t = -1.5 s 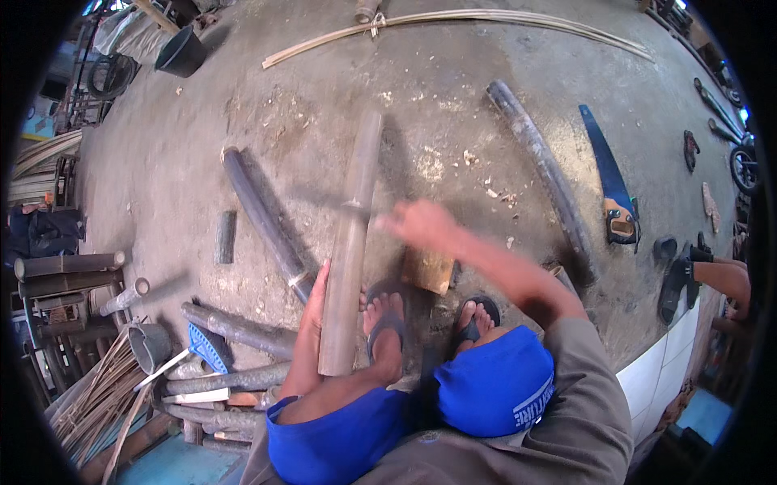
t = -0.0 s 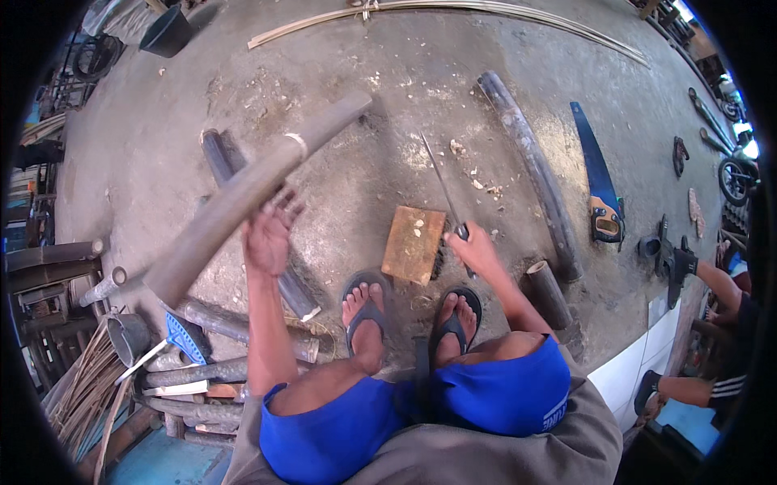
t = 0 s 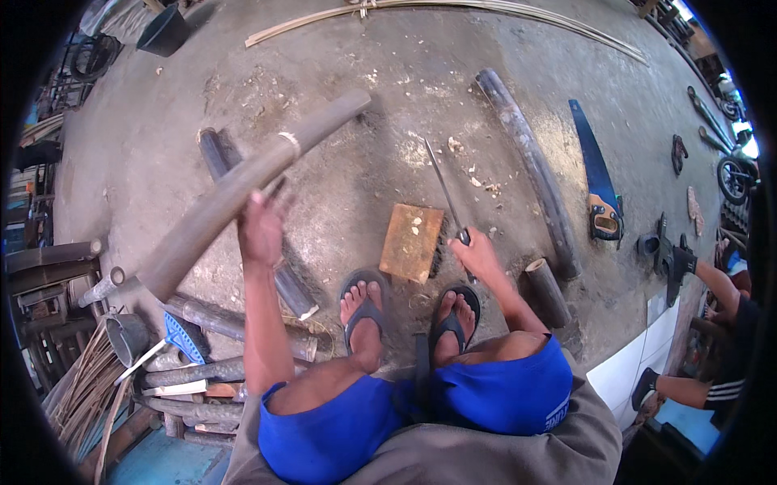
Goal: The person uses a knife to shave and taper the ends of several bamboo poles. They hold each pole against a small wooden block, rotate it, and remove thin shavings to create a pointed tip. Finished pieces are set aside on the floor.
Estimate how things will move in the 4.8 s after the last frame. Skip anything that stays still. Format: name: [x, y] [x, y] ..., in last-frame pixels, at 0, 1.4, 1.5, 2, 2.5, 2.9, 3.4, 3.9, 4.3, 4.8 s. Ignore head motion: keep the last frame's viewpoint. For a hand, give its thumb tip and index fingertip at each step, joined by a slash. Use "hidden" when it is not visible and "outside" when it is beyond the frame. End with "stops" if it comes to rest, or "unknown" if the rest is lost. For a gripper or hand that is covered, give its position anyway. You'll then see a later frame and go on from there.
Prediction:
smooth light-brown bamboo pole: [248, 182] [287, 210] [282, 213] [290, 211] [290, 211] [292, 213] [284, 217] [285, 222] [271, 212] [270, 221]
large knife with black handle: [449, 202] [422, 205] [404, 183] [427, 216] [420, 205] [423, 216] [412, 210] [422, 217] [409, 199] [415, 220]
left hand: [256, 194]/[260, 170] [223, 180]/[226, 188] [215, 184]/[220, 188] [219, 182]/[227, 180] [219, 184]/[225, 181] [217, 181]/[229, 180] [206, 193]/[215, 191] [205, 199]/[219, 191] [173, 200]/[187, 187] [186, 200]/[188, 203]
right hand: [450, 239]/[460, 247] [445, 255]/[454, 250] [437, 244]/[447, 235] [438, 253]/[452, 249] [443, 253]/[455, 246] [444, 257]/[455, 255] [434, 255]/[448, 251] [438, 263]/[447, 265] [421, 240]/[429, 247] [426, 243]/[438, 239]

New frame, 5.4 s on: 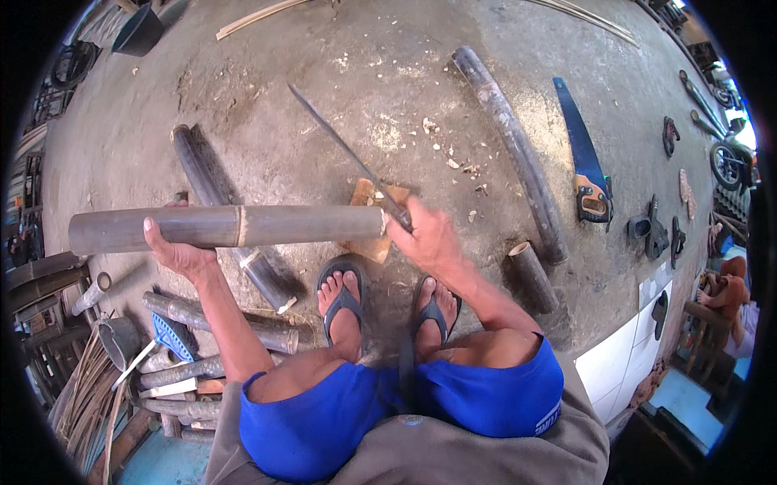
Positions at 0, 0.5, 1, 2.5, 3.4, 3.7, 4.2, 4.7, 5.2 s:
large knife with black handle: [354, 161] [367, 170] [367, 146] [370, 156] [369, 159] [383, 195] [381, 186] [369, 151] [377, 157]
left hand: [149, 221]/[163, 205] [137, 235]/[155, 211] [138, 232]/[157, 209] [140, 222]/[161, 204] [136, 219]/[154, 203] [139, 218]/[159, 198] [126, 232]/[143, 209] [130, 226]/[147, 207] [126, 231]/[144, 211]
right hand: [388, 221]/[407, 215] [398, 226]/[411, 223] [394, 223]/[411, 218] [405, 229]/[415, 220] [405, 226]/[417, 221] [410, 242]/[424, 237] [409, 230]/[423, 228] [400, 219]/[414, 209] [408, 222]/[418, 217]

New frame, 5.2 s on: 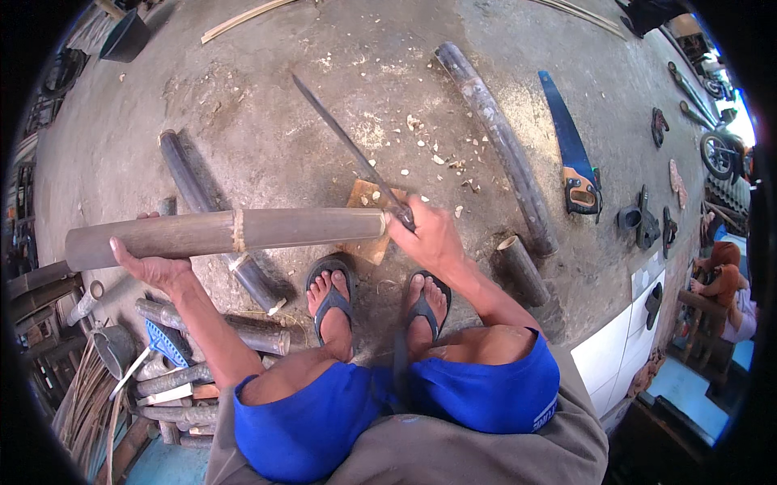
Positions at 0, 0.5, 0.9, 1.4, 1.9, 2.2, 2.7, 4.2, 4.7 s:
smooth light-brown bamboo pole: [233, 230] [236, 232] [237, 234] [239, 240] [246, 233] [247, 232] [277, 247] [152, 200] [170, 223]
large knife with black handle: [357, 155] [377, 153] [365, 153] [385, 146] [391, 209] [390, 198] [387, 194] [367, 184] [374, 200]
left hand: [114, 240]/[131, 220] [115, 245]/[138, 215] [107, 259]/[128, 222] [109, 273]/[126, 225] [120, 265]/[136, 218] [154, 253]/[165, 244] [208, 285]/[199, 308] [143, 196]/[142, 185] [125, 224]/[143, 209]
right hand: [390, 219]/[401, 214] [392, 223]/[404, 217] [398, 225]/[407, 218] [402, 221]/[412, 218] [410, 245]/[420, 241] [405, 238]/[412, 241] [398, 239]/[399, 236] [380, 232]/[379, 216] [372, 241]/[371, 228]

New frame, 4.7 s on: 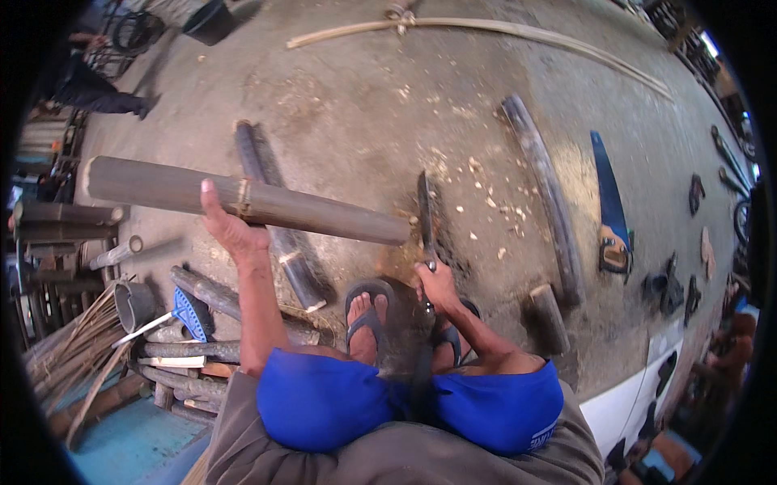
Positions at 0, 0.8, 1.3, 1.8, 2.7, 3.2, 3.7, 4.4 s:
smooth light-brown bamboo pole: [245, 200] [289, 215] [292, 218] [293, 215] [295, 215] [291, 215] [290, 218] [290, 224]
large knife with black handle: [427, 230] [423, 213] [411, 197] [435, 241] [427, 229] [433, 227] [429, 228] [427, 200]
left hand: [204, 187]/[221, 181] [221, 182]/[226, 184] [223, 188]/[230, 185] [223, 184]/[231, 179] [210, 185]/[230, 172] [205, 187]/[220, 180] [187, 205]/[212, 186] [187, 204]/[210, 183]
right hand: [419, 267]/[419, 255] [440, 263]/[452, 260] [438, 260]/[451, 255] [443, 264]/[455, 261] [445, 269]/[458, 267] [442, 267]/[455, 263] [443, 271]/[453, 270] [438, 259]/[449, 255]

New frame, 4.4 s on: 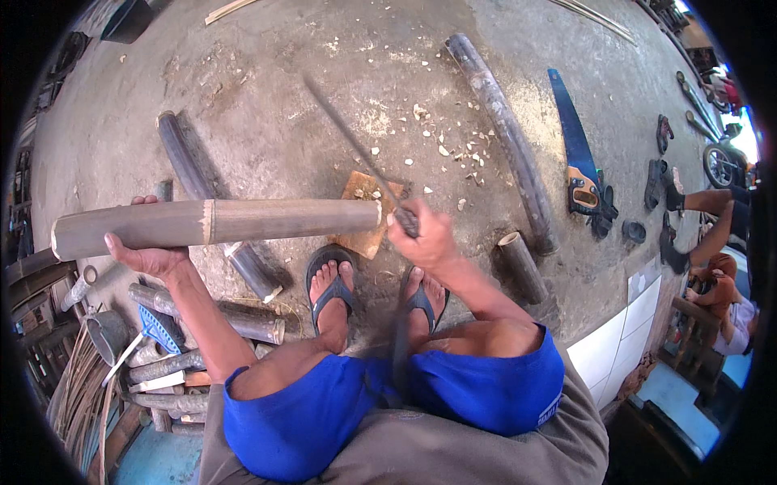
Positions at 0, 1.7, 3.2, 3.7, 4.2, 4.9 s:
large knife with black handle: [364, 159] [368, 178] [356, 172] [371, 173] [372, 202] [353, 155]
left hand: [108, 236]/[128, 201] [104, 241]/[120, 216] [111, 234]/[127, 216] [116, 216]/[126, 207] [114, 224]/[127, 206] [114, 227]/[125, 210]
right hand: [388, 224]/[399, 216] [390, 228]/[403, 224] [380, 235]/[393, 227] [389, 234]/[401, 221] [397, 243]/[410, 235] [389, 229]/[401, 226]

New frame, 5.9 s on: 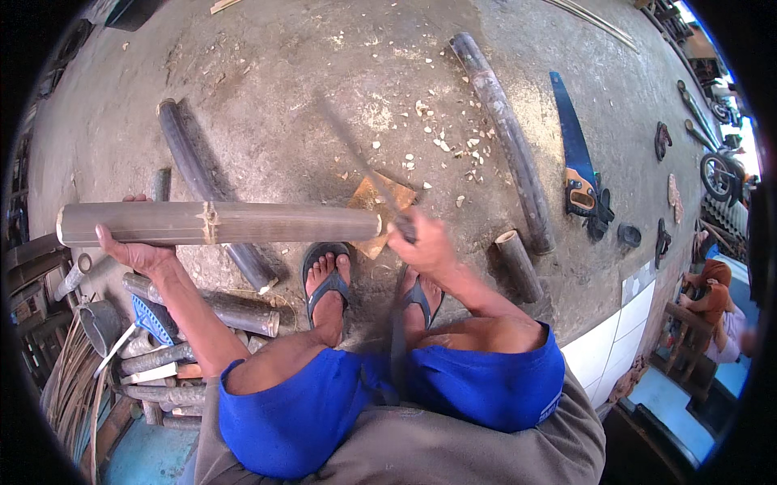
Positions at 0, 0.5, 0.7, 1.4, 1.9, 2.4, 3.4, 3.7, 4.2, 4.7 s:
smooth light-brown bamboo pole: [218, 223] [218, 230] [211, 242] [204, 224] [190, 229] [202, 215] [195, 215] stops
large knife with black handle: [368, 170] [371, 204] [350, 172] [392, 186] [405, 181] [405, 181] [405, 181] [405, 181] [408, 177] [433, 172]
dark bamboo pole with white mottling: [511, 137] [511, 137] [511, 137] [511, 137] [511, 137] [500, 125] [283, 163] [264, 187] [252, 186] [173, 186]
left hand: [99, 232]/[117, 204] [98, 249]/[114, 207] [98, 263]/[112, 219] [181, 198]/[174, 203] [188, 214]/[173, 206] [211, 215]/[186, 211] [308, 157]/[320, 150] [282, 163]/[279, 164] [240, 143]/[261, 138] [192, 192]/[205, 174]
right hand: [387, 233]/[400, 226] [392, 240]/[405, 237] [388, 232]/[399, 230] [406, 232]/[419, 224] [484, 191]/[507, 177] [503, 181]/[518, 171] [363, 250]/[365, 235] [363, 236]/[368, 207] [430, 212]/[438, 192] [435, 214]/[439, 221]

